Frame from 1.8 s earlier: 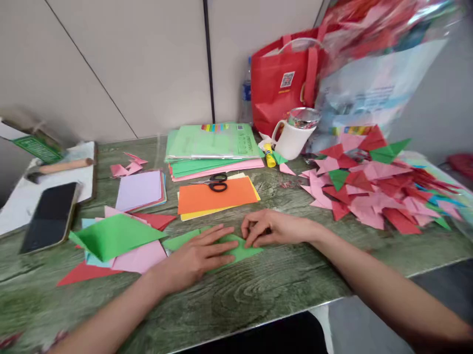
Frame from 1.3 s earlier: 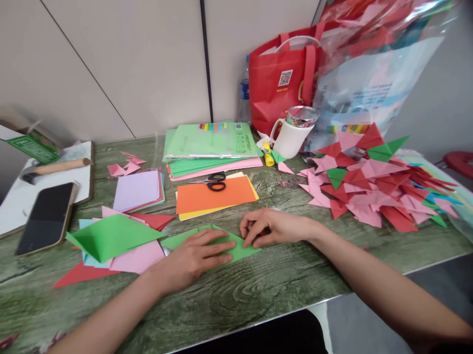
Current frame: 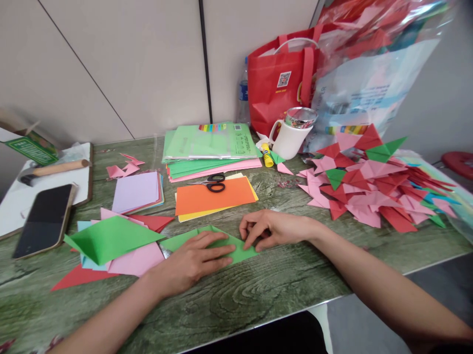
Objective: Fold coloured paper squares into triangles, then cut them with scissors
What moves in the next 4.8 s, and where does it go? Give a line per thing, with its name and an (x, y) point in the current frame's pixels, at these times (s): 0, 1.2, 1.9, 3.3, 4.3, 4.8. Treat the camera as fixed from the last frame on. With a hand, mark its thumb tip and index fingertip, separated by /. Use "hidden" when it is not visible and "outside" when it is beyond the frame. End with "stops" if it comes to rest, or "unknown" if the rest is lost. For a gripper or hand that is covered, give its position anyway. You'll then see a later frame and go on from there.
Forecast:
green folded paper: (219, 243) (210, 246) (209, 246) (226, 262) (110, 251) (100, 251)
bunch of folded coloured papers: (114, 249) (114, 249) (114, 249) (114, 249) (114, 249) (109, 261)
left hand: (220, 268)/(235, 263) (221, 268)/(237, 266) (210, 260)/(234, 265) (221, 259)/(229, 244) (103, 261)/(108, 260) (109, 287)/(120, 273)
right hand: (253, 254)/(243, 253) (249, 257)/(231, 249) (250, 262)/(245, 257) (243, 253)/(240, 239) (138, 243)/(151, 239) (120, 259)/(137, 225)

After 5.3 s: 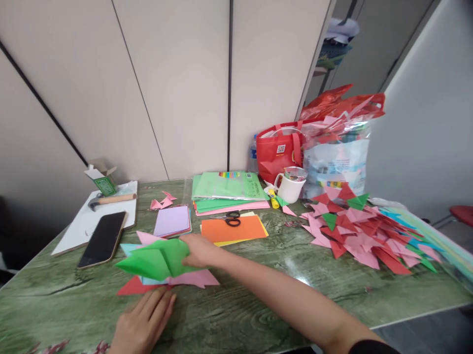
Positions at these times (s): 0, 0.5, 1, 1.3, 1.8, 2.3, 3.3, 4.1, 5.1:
green folded paper: (161, 258) (214, 211) (246, 182) (250, 183) stops
bunch of folded coloured papers: (163, 265) (211, 220) (244, 188) (253, 191) stops
black-handled scissors: (229, 218) (229, 218) (229, 218) (229, 218) (229, 218) (231, 226) (260, 214) stops
orange-topped stack of paper rectangles: (233, 230) (233, 230) (233, 230) (230, 231) (234, 252) (235, 257) (243, 274) (240, 250) (232, 251)
left hand: (167, 302)/(174, 297) (189, 277)/(199, 265) (216, 247)/(216, 237) (213, 247)/(216, 240) (211, 275)/(217, 262) (227, 287)/(227, 256) (214, 296)/(227, 270) (216, 268)/(224, 248) (218, 269)/(224, 248)

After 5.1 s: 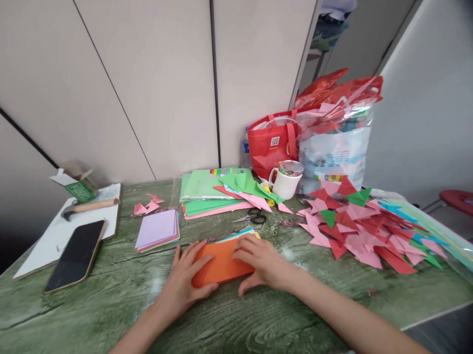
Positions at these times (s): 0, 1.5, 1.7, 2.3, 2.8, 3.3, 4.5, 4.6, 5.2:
orange-topped stack of paper rectangles: (224, 261) (225, 248) stops
orange paper sheet: (223, 262) (239, 281) (243, 292) (253, 293) (252, 294) (252, 292) (251, 301) stops
left hand: (209, 282)/(215, 258) (202, 287)/(207, 263) (212, 311)/(224, 311) (210, 296)/(224, 281) (212, 318)/(231, 301) (217, 320)/(232, 303) (227, 339)/(237, 318) (227, 338)/(237, 316) (227, 337)/(237, 313)
right hand: (234, 292)/(235, 262) (261, 294)/(257, 298) (260, 325)/(262, 316) (238, 305)/(231, 299) (238, 295)/(234, 294) (245, 294)/(240, 292) (249, 297)/(240, 299) (249, 297)/(240, 297) (248, 295)/(239, 294)

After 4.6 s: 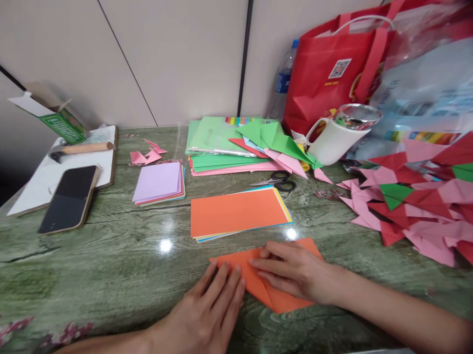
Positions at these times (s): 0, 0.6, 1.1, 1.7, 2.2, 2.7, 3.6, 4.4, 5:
left hand: (234, 313)/(247, 289) (234, 312)/(247, 286) (235, 308)/(243, 285) (233, 308)/(244, 283) (233, 310)/(243, 282) (234, 308)/(243, 282) (232, 309)/(243, 279) (242, 323)/(239, 262) outside/(267, 303)
right hand: (265, 273)/(251, 269) (264, 271)/(250, 265) (264, 272)/(251, 268) (263, 270)/(252, 269) (264, 271)/(252, 268) (264, 271)/(251, 266) (263, 270)/(252, 268) (261, 271)/(250, 266) (254, 273)/(251, 267)

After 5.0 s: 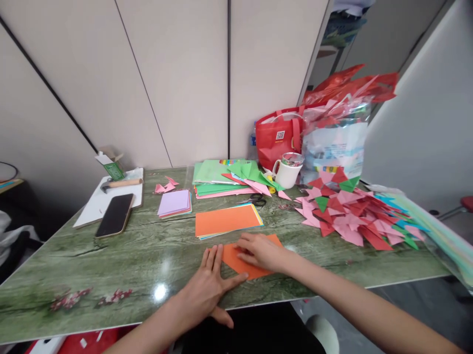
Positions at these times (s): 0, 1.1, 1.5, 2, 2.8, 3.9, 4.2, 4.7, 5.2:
orange paper sheet: (250, 260) (248, 258) (245, 258) (238, 252) (243, 242) (242, 234) stops
left hand: (232, 339)/(247, 275) (234, 342)/(245, 275) (226, 341)/(243, 280) (218, 279)/(235, 260) (212, 263)/(226, 255) (229, 235)/(236, 236) (230, 241)/(242, 241) (232, 243)/(242, 243) (232, 246)/(241, 247)
right hand: (238, 255)/(237, 254) (204, 247)/(209, 250) (242, 231)/(242, 233) (261, 243)/(257, 232) (253, 233)/(258, 231) (252, 235)/(239, 230) (251, 242)/(240, 229) (252, 246)/(243, 233) (252, 247)/(242, 233)

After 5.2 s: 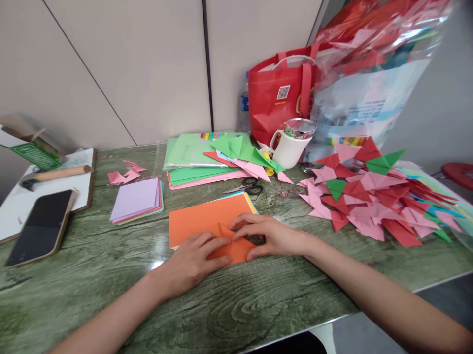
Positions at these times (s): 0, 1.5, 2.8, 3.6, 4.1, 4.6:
left hand: (219, 262)/(231, 260) (217, 262)/(231, 261) (216, 261)/(232, 260) (215, 262)/(232, 261) (221, 265)/(233, 260) (230, 265)/(231, 260)
right hand: (247, 264)/(232, 244) (260, 255)/(255, 253) (261, 257)/(256, 253) (261, 253)/(255, 253) (259, 254)/(247, 257) (254, 259)/(243, 256)

